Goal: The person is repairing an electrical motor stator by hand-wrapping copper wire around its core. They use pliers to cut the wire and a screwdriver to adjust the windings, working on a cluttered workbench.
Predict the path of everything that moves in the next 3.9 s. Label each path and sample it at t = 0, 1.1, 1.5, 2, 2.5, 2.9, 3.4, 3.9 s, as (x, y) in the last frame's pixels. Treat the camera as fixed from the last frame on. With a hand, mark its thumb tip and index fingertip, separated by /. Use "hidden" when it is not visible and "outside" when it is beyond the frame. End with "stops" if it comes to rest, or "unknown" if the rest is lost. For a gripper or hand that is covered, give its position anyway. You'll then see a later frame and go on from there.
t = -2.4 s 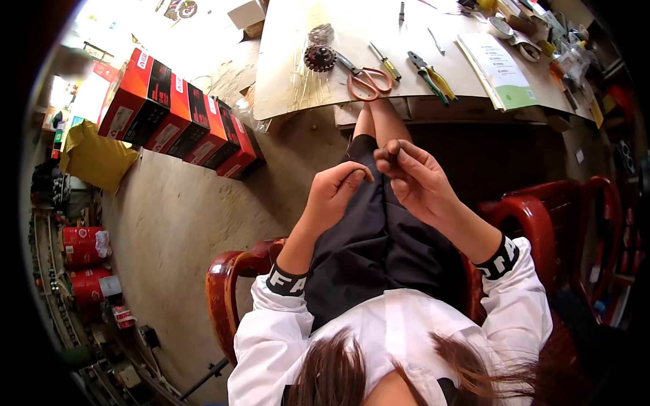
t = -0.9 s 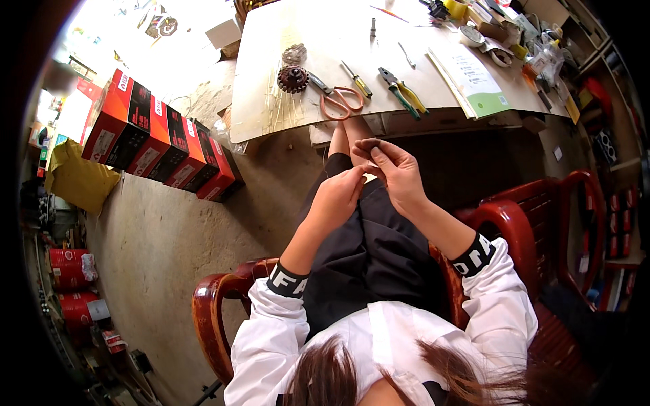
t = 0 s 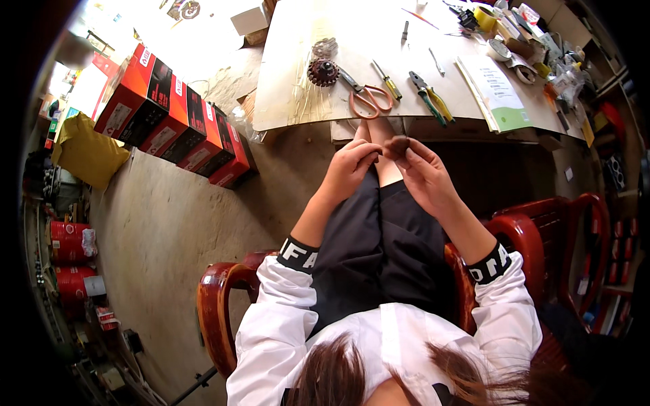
round motor stator with copper windings: (323, 73) (323, 73) (343, 87) (342, 86) (342, 87) (344, 87) stops
coil of thin copper wire: (397, 148) (399, 163) (409, 172) (445, 50) (439, 84) (419, 142) (444, 118) (465, 115)
left hand: (374, 157)/(379, 151) (364, 134)/(368, 110) (340, 103)/(345, 74) (342, 103)/(346, 77) (343, 104)/(344, 77) (344, 102)/(341, 75) (341, 101)/(339, 73) (398, 108)/(400, 71)
right hand: (409, 151)/(393, 138) (390, 151)/(398, 166) (407, 155)/(408, 176) (462, 56)/(448, 40) (425, 101)/(431, 79) (412, 153)/(415, 152) (440, 122)/(441, 112) (473, 122)/(458, 106)

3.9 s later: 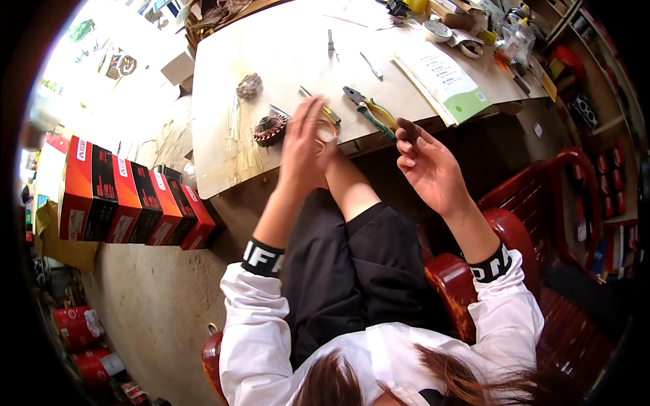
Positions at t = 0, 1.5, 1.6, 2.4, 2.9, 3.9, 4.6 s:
round motor stator with copper windings: (270, 130) (270, 130) (270, 130) (270, 130) (270, 130) (243, 191) (286, 272)
coil of thin copper wire: (409, 132) (359, 171) (358, 170) (362, 157) (340, 154) (374, 156) (344, 85)
left hand: (334, 140)/(323, 99) (330, 149)/(336, 149) (328, 149)/(335, 149) (340, 156)/(344, 155) (326, 166)/(328, 156) (243, 194)/(243, 178) (297, 275)/(290, 249)
right hand: (421, 138)/(399, 122) (365, 180)/(344, 165) (364, 180)/(344, 165) (371, 170)/(350, 153) (338, 166)/(339, 148) (382, 137)/(387, 155) (376, 80)/(343, 71)

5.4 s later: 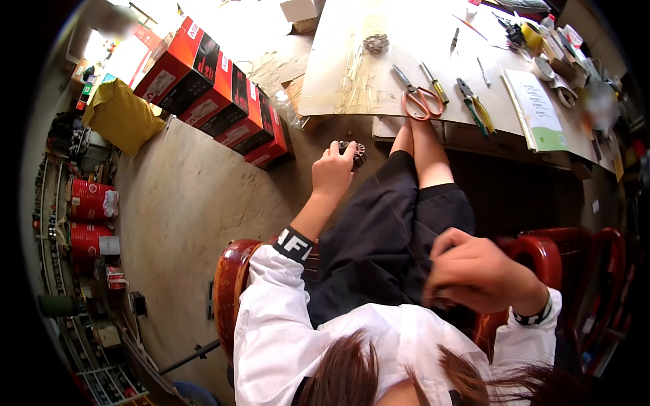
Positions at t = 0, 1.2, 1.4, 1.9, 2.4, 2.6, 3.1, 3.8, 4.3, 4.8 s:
round motor stator with copper windings: (352, 154) (352, 171) (326, 150) (333, 131) (380, 69) (378, 69) (378, 70) (383, 63) stops
coil of thin copper wire: (435, 292) (596, 44) (607, 164) (628, 235) (547, 281) (523, 276) (497, 275) (529, 139) (430, 173) (453, 106)
left hand: (351, 172)/(354, 144) (344, 184)/(353, 161) (331, 163)/(328, 143) (339, 135)/(336, 122) (378, 81)/(379, 57) (373, 80)/(382, 58) (375, 83)/(374, 50) (448, 171)/(458, 164) (421, 144)/(422, 142) (424, 152)/(429, 146)

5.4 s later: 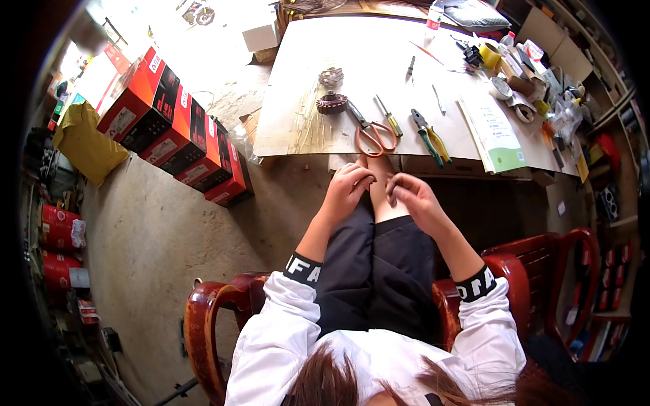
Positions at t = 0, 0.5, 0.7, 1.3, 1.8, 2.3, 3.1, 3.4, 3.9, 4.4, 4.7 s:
round motor stator with copper windings: (332, 104) (332, 104) (332, 104) (332, 104) (350, 125) (346, 123) (359, 126) (368, 127) (371, 128) (359, 123) (315, 149)
coil of thin copper wire: (392, 190) (378, 168) (382, 185) (388, 114) (389, 172) (405, 153) (393, 219) (385, 221) (368, 181) (383, 241) (466, 217)
left hand: (370, 182)/(373, 178) (365, 173)/(369, 168) (367, 174)/(372, 169) (358, 154)/(365, 147) (351, 142)/(355, 118) (339, 140)/(338, 110) (349, 143)/(356, 110) (354, 146)/(359, 113) (353, 137)/(360, 116) (355, 139)/(350, 111) (325, 166)/(318, 134)
right hand: (393, 192)/(386, 190) (376, 177)/(380, 169) (378, 185)/(386, 186) (380, 132)/(381, 112) (386, 179)/(390, 177) (402, 139)/(395, 144) (384, 212)/(386, 219) (376, 213)/(378, 224) (368, 170)/(360, 184) (373, 234)/(377, 242) (461, 211)/(462, 224)

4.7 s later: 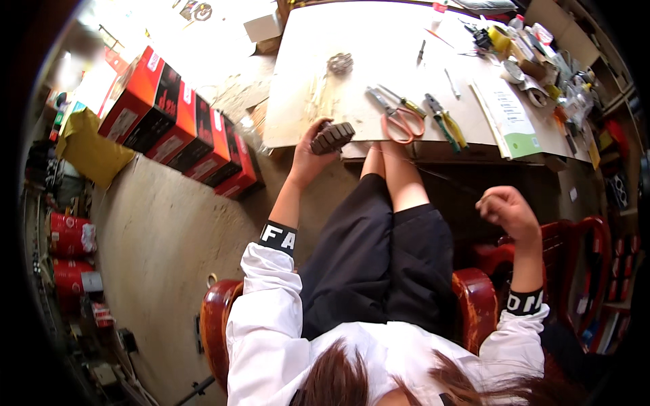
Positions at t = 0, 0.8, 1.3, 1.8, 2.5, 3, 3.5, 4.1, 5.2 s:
round motor stator with copper windings: (332, 138) (345, 224) (336, 206) (291, 202) (301, 207) (293, 205) (292, 203) (290, 204) (339, 105)
coil of thin copper wire: (489, 206) (533, 259) (487, 206) (541, 166) (592, 181) (576, 155) (586, 142) (621, 173) (623, 255)
left hand: (341, 155)/(333, 122) (335, 211)/(345, 188) (325, 193)/(328, 184) (296, 202)/(301, 180) (294, 201)/(297, 191) (293, 207)/(302, 181) (292, 209)/(297, 186) (282, 202)/(285, 193) (324, 109)/(329, 91)
right hand: (484, 200)/(484, 214) (552, 260)/(525, 253) (497, 210)/(466, 204) (558, 158)/(551, 157) (608, 197)/(602, 204) (585, 149)/(580, 143) (589, 136)/(583, 128) (629, 188)/(623, 170) (625, 259)/(624, 267)

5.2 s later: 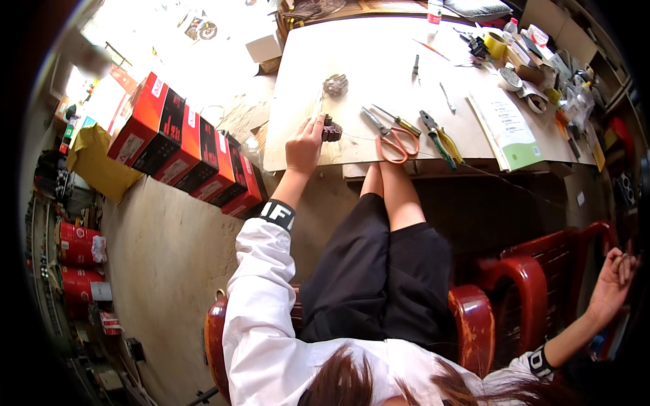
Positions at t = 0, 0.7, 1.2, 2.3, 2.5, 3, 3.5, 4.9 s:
round motor stator with copper windings: (330, 129) (349, 129) stops
coil of thin copper wire: (627, 262) (622, 256) (618, 284) (538, 171) (511, 182) (463, 231) (448, 144) (406, 209)
left hand: (318, 133)/(322, 115) (332, 137)/(340, 117) (369, 159)/(357, 128) (419, 221)/(429, 217) (405, 204)/(417, 203) (370, 163)/(375, 161) (388, 210)/(394, 205) (387, 195)/(388, 192)
right hand: (628, 266)/(628, 275) (625, 260)/(626, 267) (625, 283)/(620, 294) (514, 185)/(533, 159) (496, 194)/(504, 178) (496, 230)/(456, 230) (479, 159)/(445, 131) (398, 221)/(400, 208)

